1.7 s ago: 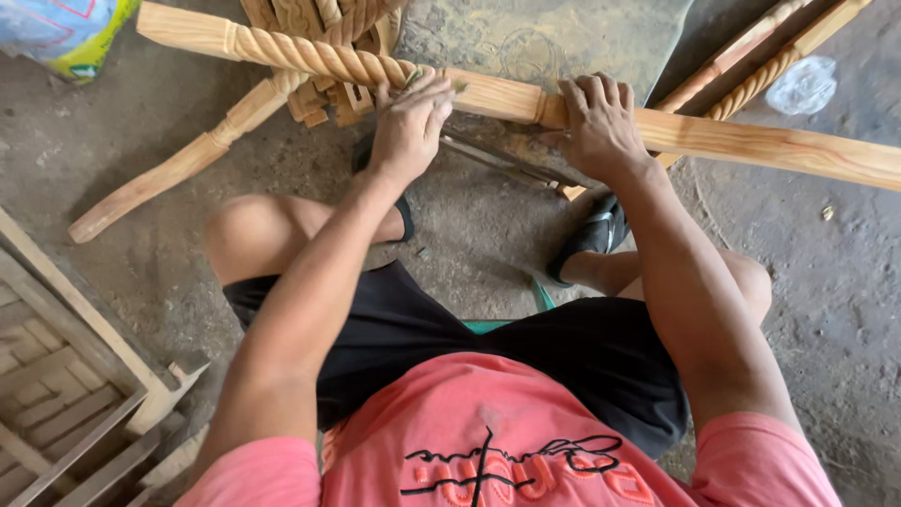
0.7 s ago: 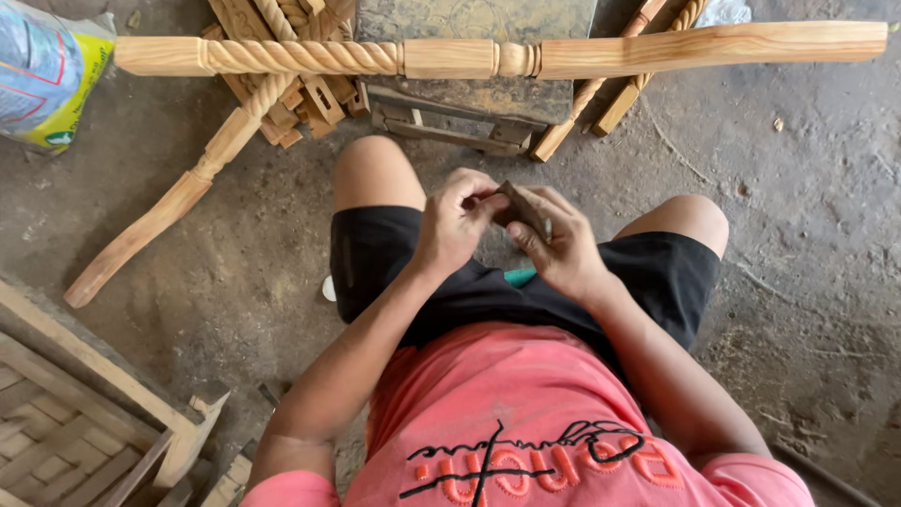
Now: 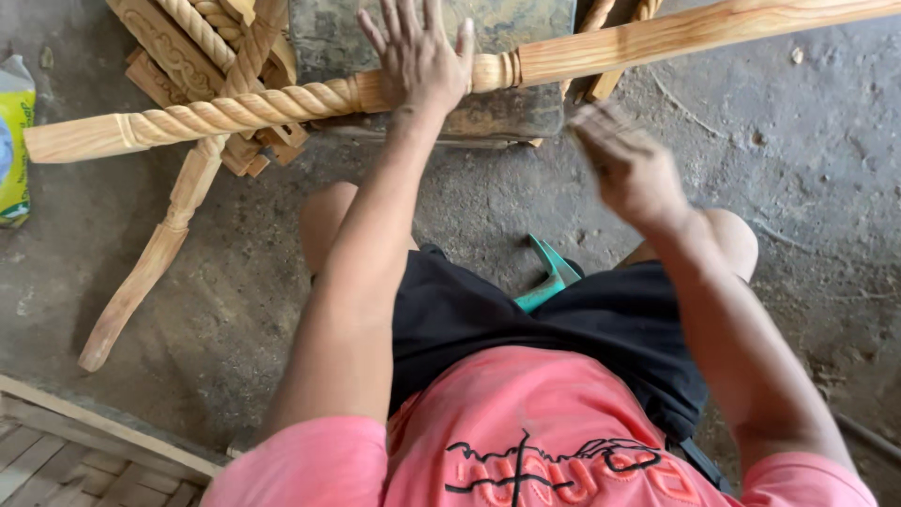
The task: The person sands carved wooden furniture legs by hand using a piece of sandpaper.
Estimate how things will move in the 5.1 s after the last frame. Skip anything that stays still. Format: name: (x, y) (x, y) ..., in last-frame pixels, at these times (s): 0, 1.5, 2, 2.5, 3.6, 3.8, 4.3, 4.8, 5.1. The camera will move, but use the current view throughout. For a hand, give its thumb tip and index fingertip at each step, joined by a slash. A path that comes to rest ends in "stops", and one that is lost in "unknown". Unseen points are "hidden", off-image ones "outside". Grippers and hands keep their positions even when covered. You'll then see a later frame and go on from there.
long wooden furniture leg with spiral carving: (489, 72) (424, 98) (443, 94) (516, 89) (521, 90) (511, 101) (508, 88) (508, 88) (503, 99)
folded piece of sandpaper: (588, 120) (585, 153) (597, 142) (595, 121) (576, 98) (839, 92) (800, 68) (760, 42) (735, 27)
left hand: (470, 30)/outside (365, 340)/(336, 301) (400, 332)/(371, 276) (534, 56)/(519, 18) (552, 122)/(512, 75) (548, 127)/(508, 82) (542, 114)/(509, 79) (538, 115)/(509, 85) (536, 118)/(504, 86)
right hand: (591, 144)/(575, 125) (584, 161)/(587, 140) (584, 142)/(588, 130) (601, 127)/(596, 98) (616, 127)/(625, 85) (794, 89)/(790, 66) (745, 61)/(748, 28) (691, 55)/(684, 43) (741, 44)/(730, 27)

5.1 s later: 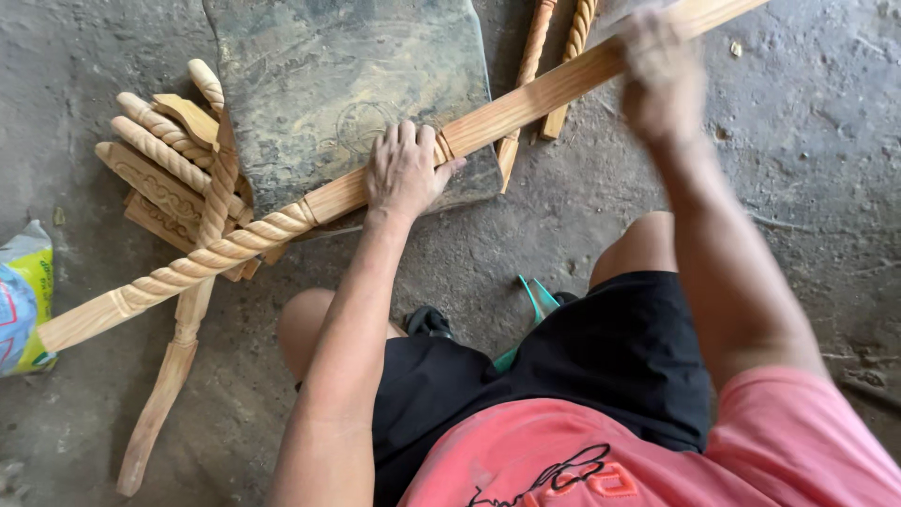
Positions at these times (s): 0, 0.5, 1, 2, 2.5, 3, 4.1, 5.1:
long wooden furniture leg with spiral carving: (428, 152) (433, 149) (424, 142) (406, 164) (422, 186) (421, 163) (482, 147) (529, 107)
folded piece of sandpaper: (629, 28) (642, 21) (655, 14) (388, 186) (425, 190) (415, 163) (474, 148) (465, 136)
left hand: (463, 162)/(424, 141) (469, 162)/(425, 145) (463, 161)/(423, 140) (377, 188)/(351, 159) (409, 188)/(387, 159) (401, 189)/(375, 165) (289, 247)/(243, 221) (374, 209)/(331, 197)
right hand: (640, 43)/(625, 29) (705, 10)/(686, 16) (688, 30)/(665, 8) (423, 181)/(402, 150) (447, 197)/(425, 172) (447, 171)/(423, 139) (491, 152)/(476, 131) (488, 142)/(464, 112)

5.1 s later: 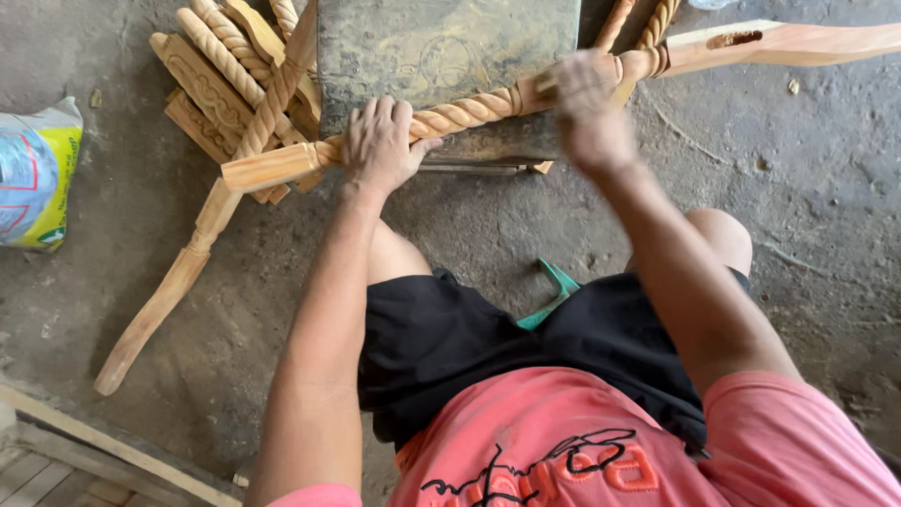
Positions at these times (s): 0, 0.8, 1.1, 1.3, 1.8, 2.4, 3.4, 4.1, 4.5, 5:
long wooden furniture leg with spiral carving: (633, 65) (638, 63) (642, 63) (641, 68) (603, 90) (425, 153) stops
folded piece of sandpaper: (553, 87) (471, 117) (638, 63) (477, 115) (481, 153) (523, 197) (511, 198) (512, 196) (510, 212) (512, 194)
left hand: (442, 142)/(403, 119) (433, 139)/(408, 110) (441, 140)/(405, 113) (439, 142)/(405, 115) (410, 155)/(378, 122) (473, 148)/(451, 147) (504, 189)/(490, 180) (508, 189)/(492, 190) (512, 202)/(500, 188) (494, 183)/(488, 184)
right hand: (575, 97)/(558, 63) (505, 124)/(500, 91) (635, 68)/(640, 31) (537, 123)/(524, 85) (490, 165)/(476, 144) (533, 180)/(545, 170) (536, 178)/(531, 172) (523, 184)/(527, 174) (516, 199)/(521, 191) (520, 186)/(520, 178)

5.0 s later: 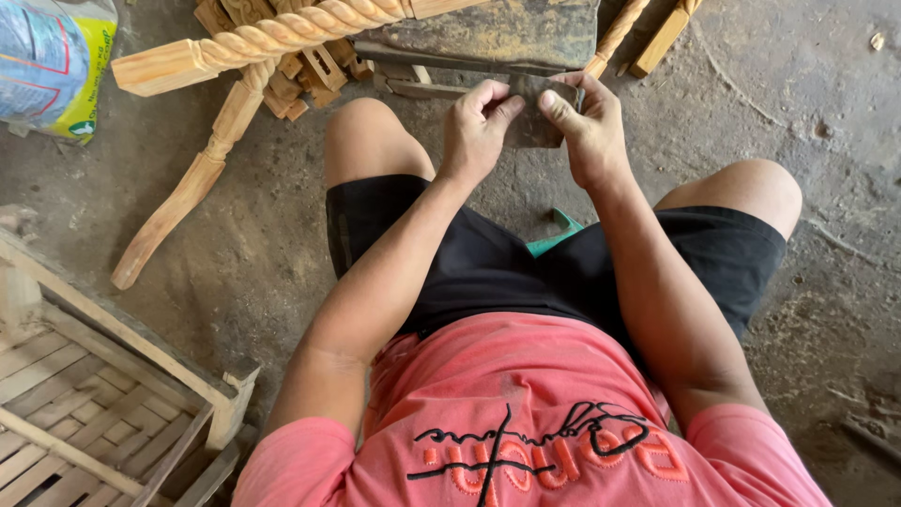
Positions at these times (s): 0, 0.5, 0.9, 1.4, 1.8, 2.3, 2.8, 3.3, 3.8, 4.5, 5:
long wooden furniture leg with spiral carving: (443, 6) (443, 6) (443, 6) outside outside outside outside outside outside outside outside
folded piece of sandpaper: (538, 111) (548, 102) (556, 106) (610, 75) outside outside (555, 35) (534, 5) outside outside (531, 31)
left hand: (520, 99)/(514, 101) (538, 109)/(519, 93) (545, 108)/(547, 108) (519, 22)/outside (517, 27)/outside (501, 7)/outside (520, 25)/outside (510, 31)/outside (499, 22)/outside (514, 19)/outside (518, 35)/outside
right hand: (547, 99)/(548, 93) (555, 89)/(558, 85) (551, 90)/(547, 80) (599, 65)/(599, 80) outside outside (553, 28)/(560, 33) outside outside outside (537, 33)/(540, 34)

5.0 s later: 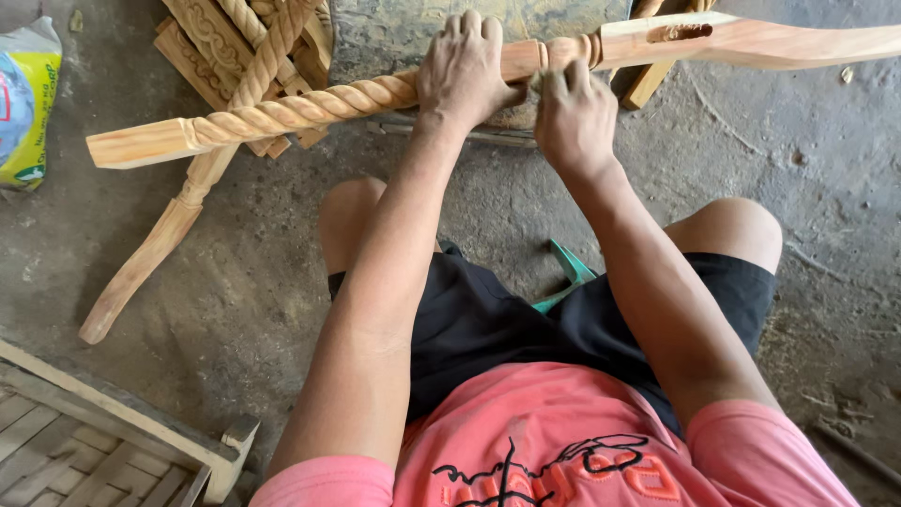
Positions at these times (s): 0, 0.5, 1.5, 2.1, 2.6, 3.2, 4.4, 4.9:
long wooden furniture leg with spiral carving: (566, 52) (559, 56) (562, 47) (568, 52) (558, 40) (565, 47) (571, 57) (673, 168)
folded piece of sandpaper: (542, 82) (543, 65) (547, 78) (541, 34) (541, 54) (543, 15) (584, 172) (581, 198)
left hand: (525, 81)/(484, 29) (518, 78)/(483, 30) (516, 77)/(483, 14) (514, 78)/(484, 33) (518, 72)/(483, 27) (517, 71)/(480, 26) (509, 69)/(477, 26) (534, 172)/(514, 118)
right hand: (548, 85)/(551, 85) (544, 55)/(555, 52) (549, 67)/(549, 68) (547, 25)/(549, 28) (547, 56)/(554, 55) (551, 16)/(551, 19) (582, 170)/(593, 174) (579, 192)/(593, 189)

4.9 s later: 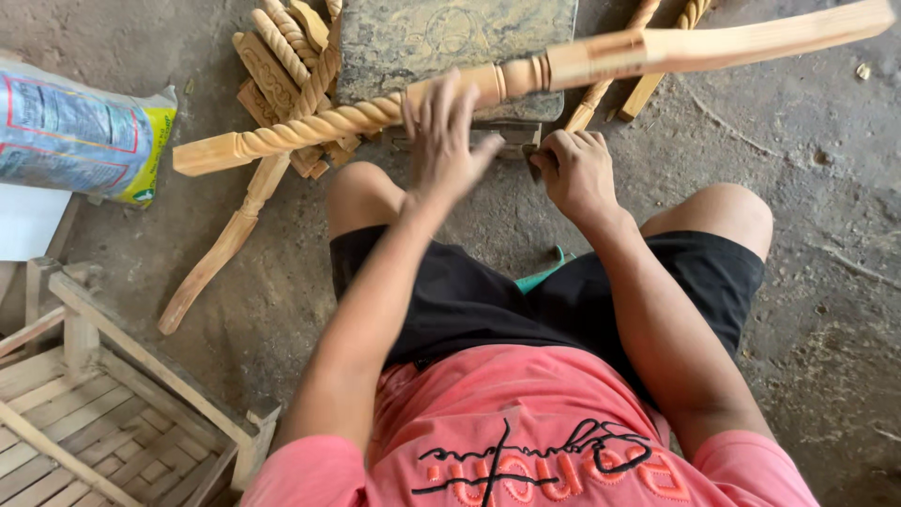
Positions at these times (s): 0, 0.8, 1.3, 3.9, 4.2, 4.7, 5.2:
long wooden furniture leg with spiral carving: (521, 76) (484, 60) (484, 60) (487, 42) (496, 41) (500, 37) (509, 44)
folded piece of sandpaper: (538, 162) (533, 156) (520, 163) (514, 48) (516, 39) (527, 82) (531, 75)
left hand: (497, 145)/(466, 97) (518, 163)/(497, 129) (523, 176)/(519, 161) (455, 38)/(429, 21) (448, 36)/(442, 35) (453, 39)/(442, 49) (454, 41)/(447, 57)
right hand: (536, 157)/(546, 153) (533, 156)/(542, 147) (530, 152)/(531, 148) (520, 44)/(521, 44) (526, 44)/(530, 53) (526, 73)/(525, 63) (526, 72)/(531, 75)

